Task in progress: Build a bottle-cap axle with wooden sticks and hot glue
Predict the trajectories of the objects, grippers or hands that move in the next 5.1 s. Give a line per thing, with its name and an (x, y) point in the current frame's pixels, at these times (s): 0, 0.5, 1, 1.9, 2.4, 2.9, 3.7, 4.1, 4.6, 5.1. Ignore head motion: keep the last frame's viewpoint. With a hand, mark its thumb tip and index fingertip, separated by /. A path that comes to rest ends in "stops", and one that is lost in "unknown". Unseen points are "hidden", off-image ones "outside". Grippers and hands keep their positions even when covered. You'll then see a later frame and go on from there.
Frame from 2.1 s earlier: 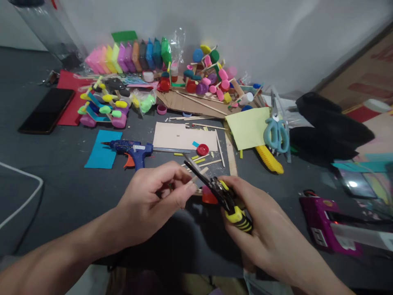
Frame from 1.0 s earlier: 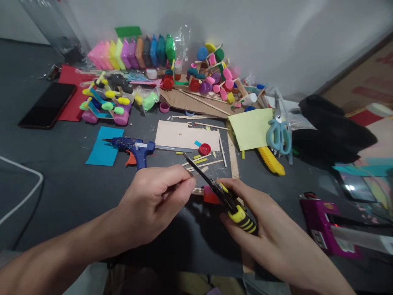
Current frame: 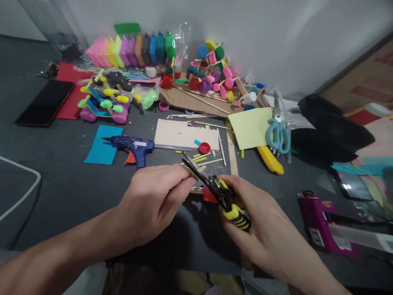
black and yellow snips: (221, 195) (222, 197) (222, 195) (225, 199) (223, 199) (222, 196) (256, 172) (278, 178) stops
short wooden stick pieces: (195, 173) (196, 175) (196, 174) (193, 176) (193, 177) (196, 178) (206, 184) (201, 183) (197, 180) (198, 173)
left hand: (188, 177)/(187, 193) (190, 180)/(181, 211) (192, 180)/(194, 197) (193, 180)/(197, 194) (193, 181)/(194, 199) (193, 177)/(194, 196) (196, 186)/(202, 192) (197, 185)/(195, 193) (195, 181)/(189, 189) (195, 179)/(187, 189)
right hand: (226, 211)/(214, 190) (228, 214)/(211, 187) (227, 211)/(214, 190) (222, 212)/(211, 185) (224, 212)/(209, 186) (227, 210)/(214, 190) (249, 177)/(257, 164) (212, 187)/(199, 182) (204, 182)/(205, 194) (206, 172)/(206, 183)

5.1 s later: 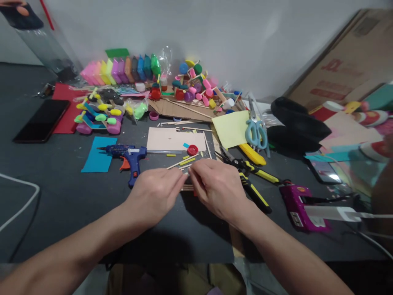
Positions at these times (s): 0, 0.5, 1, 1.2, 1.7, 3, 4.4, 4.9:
short wooden stick pieces: (186, 170) (179, 160) (175, 157) (174, 157) (182, 170) (187, 176) (192, 188) (189, 183)
left hand: (183, 174)/(178, 185) (179, 162)/(183, 163) (177, 156)/(178, 161) (176, 157)/(176, 161) (185, 167)/(185, 178) (192, 182)/(190, 191) (187, 187)/(194, 198) (185, 181)/(184, 201)
right hand: (193, 169)/(194, 179) (202, 162)/(200, 165) (184, 168)/(186, 173) (189, 169)/(189, 172) (187, 168)/(187, 170) (183, 172)/(191, 173) (251, 187)/(254, 167) (248, 182)/(249, 162)

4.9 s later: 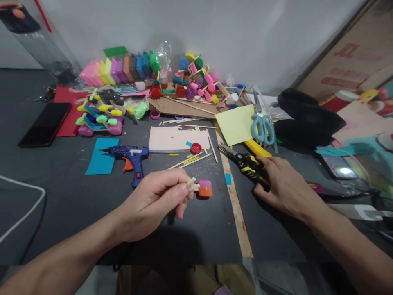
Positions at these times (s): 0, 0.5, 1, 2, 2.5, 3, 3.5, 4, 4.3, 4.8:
black and yellow snips: (251, 167) (268, 158) (218, 185) (219, 189) (219, 191) (220, 191) (219, 189) (219, 188) (220, 192) (221, 193)
short wooden stick pieces: (193, 184) (188, 180) (187, 182) (190, 183) (190, 184) (188, 184) (188, 184) (191, 186) (193, 192) (193, 194)
left hand: (188, 182)/(188, 203) (184, 177)/(181, 199) (190, 179)/(180, 205) (189, 181)/(186, 203) (191, 184)/(194, 198) (190, 184)/(192, 193) (186, 182)/(190, 194) (191, 182)/(192, 198) (192, 186)/(187, 207) (193, 188)/(184, 212)
right hand: (254, 179)/(254, 159) (251, 175)/(246, 153) (220, 195)/(208, 173) (223, 199)/(212, 186) (224, 203)/(211, 187) (224, 202)/(211, 186) (224, 197)/(215, 185) (221, 197)/(213, 184) (224, 200)/(213, 185) (226, 203)/(215, 189)

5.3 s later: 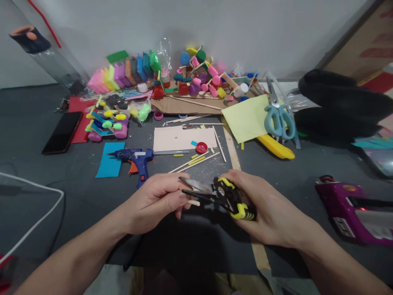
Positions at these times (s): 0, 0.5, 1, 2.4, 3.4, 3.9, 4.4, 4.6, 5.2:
black and yellow snips: (227, 196) (230, 195) (228, 197) (231, 191) (242, 157) stops
short wooden stick pieces: (193, 201) (194, 198) (191, 193) (193, 191) (197, 190) (198, 191) (198, 198) stops
left hand: (191, 193)/(187, 214) (191, 192)/(189, 210) (190, 191)/(188, 208) (190, 190)/(192, 200) (195, 189)/(194, 201) (198, 193)/(194, 216) (203, 201)/(211, 220) (204, 207)/(213, 223) (205, 208)/(204, 226)
right hand: (232, 205)/(221, 193) (235, 202)/(227, 195) (230, 206)/(223, 195) (237, 197)/(232, 191) (236, 171)/(236, 172) (194, 188)/(199, 196) (194, 193)/(202, 196) (197, 192)/(206, 196) (192, 199)/(207, 198)

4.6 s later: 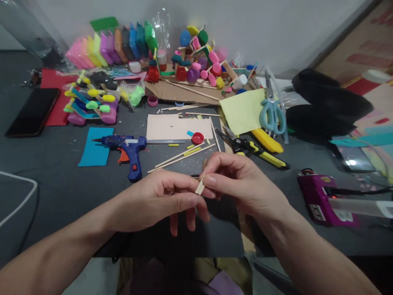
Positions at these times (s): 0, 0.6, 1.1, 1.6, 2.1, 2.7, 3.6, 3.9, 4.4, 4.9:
black and yellow snips: (244, 146) (244, 146) (244, 146) (244, 146) (244, 146) (244, 146) (244, 146) (244, 146) (243, 154) (244, 154)
short wooden stick pieces: (200, 188) (201, 189) (198, 186) (190, 167) (158, 132) (155, 127) (116, 105) (158, 142) (157, 136) (161, 156)
long wooden stick: (175, 157) (175, 157) (175, 157) (175, 157) (175, 157) (175, 157) (162, 119) (154, 166) (157, 137) (169, 151)
left hand: (204, 196)/(213, 212) (204, 197)/(202, 215) (200, 189)/(195, 209) (189, 170)/(187, 179) (162, 137)/(161, 142) (158, 131)/(158, 137) (127, 112)/(137, 118) (167, 150)/(170, 151) (163, 140)/(167, 142) (167, 163)/(168, 176)
right hand: (200, 180)/(208, 184) (193, 188)/(207, 187) (197, 183)/(201, 191) (218, 150)/(215, 156) (204, 146)/(201, 150) (199, 157)/(199, 162) (181, 134)/(180, 137) (161, 142)/(174, 153) (239, 163)/(248, 156) (247, 168)/(249, 150)

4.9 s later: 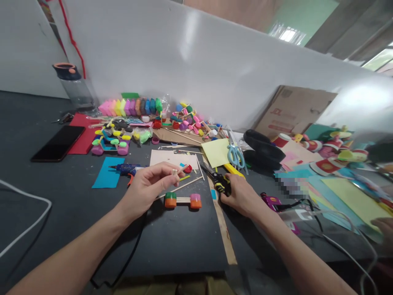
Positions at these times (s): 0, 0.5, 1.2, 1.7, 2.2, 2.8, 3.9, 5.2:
black and yellow snips: (220, 181) (213, 192) (209, 190) (208, 192) (208, 191) (209, 190) (208, 194) (210, 191)
short wooden stick pieces: (175, 173) (176, 183) (182, 187) (182, 191) (182, 190) (183, 188) (180, 184) (183, 188)
long wooden stick: (182, 169) (187, 182) (189, 179) (187, 181) (187, 181) (190, 180) (188, 183) (187, 178)
left hand: (179, 176)/(178, 184) (180, 186)/(181, 191) (186, 188)/(188, 190) (181, 190)/(187, 189) (181, 189)/(187, 189) (182, 188)/(189, 190) (185, 186)/(182, 194) (182, 187)/(188, 188)
right hand: (223, 192)/(223, 178) (214, 199)/(202, 177) (210, 198)/(201, 181) (210, 199)/(201, 185) (207, 199)/(199, 182) (208, 199)/(200, 182) (209, 202)/(200, 187) (209, 197)/(202, 181)

